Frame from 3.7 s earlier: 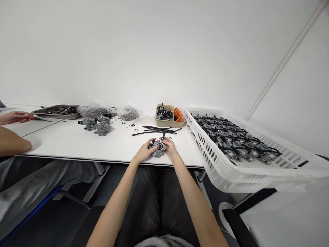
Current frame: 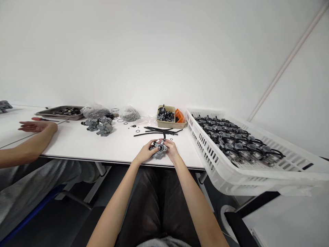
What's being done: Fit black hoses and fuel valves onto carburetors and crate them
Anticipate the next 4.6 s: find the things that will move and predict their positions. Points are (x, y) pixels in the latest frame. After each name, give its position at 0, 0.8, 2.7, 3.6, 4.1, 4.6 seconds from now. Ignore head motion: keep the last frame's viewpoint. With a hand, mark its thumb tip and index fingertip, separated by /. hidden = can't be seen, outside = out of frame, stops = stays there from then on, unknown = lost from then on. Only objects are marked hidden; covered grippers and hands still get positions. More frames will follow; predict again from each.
grey carburetor with black elbow: (160, 149) (158, 150) (169, 142) stops
left hand: (159, 148)/(159, 140) (159, 148)/(158, 142) (151, 121)/(151, 121) (162, 142)/(163, 141) stops
right hand: (163, 141)/(160, 140) (161, 140)/(159, 142) (176, 138)/(167, 140) (176, 138)/(170, 138) (176, 138)/(172, 138) (175, 138)/(173, 138)

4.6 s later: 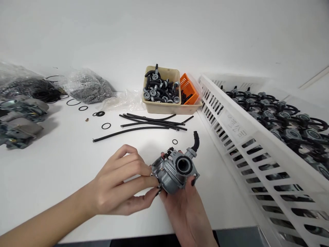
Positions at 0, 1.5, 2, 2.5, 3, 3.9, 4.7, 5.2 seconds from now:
left hand: (154, 184)/(158, 181) (153, 184)/(156, 183) (152, 185)/(157, 184) (153, 184)/(159, 184) (152, 184)/(158, 185) (151, 173)/(154, 173) (110, 120)/(114, 120) (129, 133)/(127, 128)
right hand: (192, 172)/(180, 152) (192, 170)/(179, 150) (191, 171)/(178, 150) (189, 169)/(179, 150) (191, 168)/(178, 152) (193, 166)/(175, 153) (192, 170)/(176, 159) (193, 167)/(173, 160)

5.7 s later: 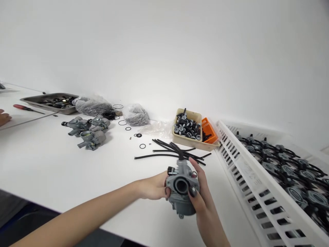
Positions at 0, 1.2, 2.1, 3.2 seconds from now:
grey carburetor with black elbow: (182, 190) (167, 178) (167, 176) (153, 144)
black rubber hose: hidden (197, 158) (199, 157) (208, 113)
left hand: (169, 190)/(195, 187) (158, 154)/(180, 166) (159, 154)/(179, 164) (146, 136)/(158, 137)
right hand: (188, 181)/(190, 160) (173, 148)/(168, 146) (175, 146)/(169, 145) (196, 128)/(195, 125)

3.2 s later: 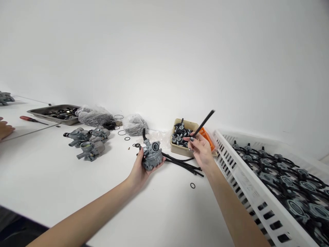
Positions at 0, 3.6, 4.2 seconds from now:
grey carburetor with black elbow: (152, 154) outside outside

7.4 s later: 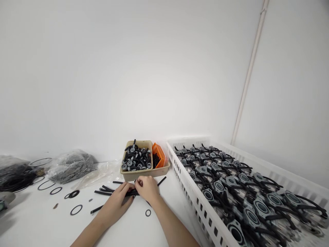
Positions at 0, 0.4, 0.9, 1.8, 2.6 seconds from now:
left hand: (132, 194)/(136, 191) (132, 195)/(136, 191) (129, 198)/(136, 191) outside (121, 231)/(111, 246)
right hand: (137, 181)/(137, 186) (137, 181)/(137, 186) (137, 181)/(137, 188) (137, 184)/(139, 191) (142, 175)/(141, 182)

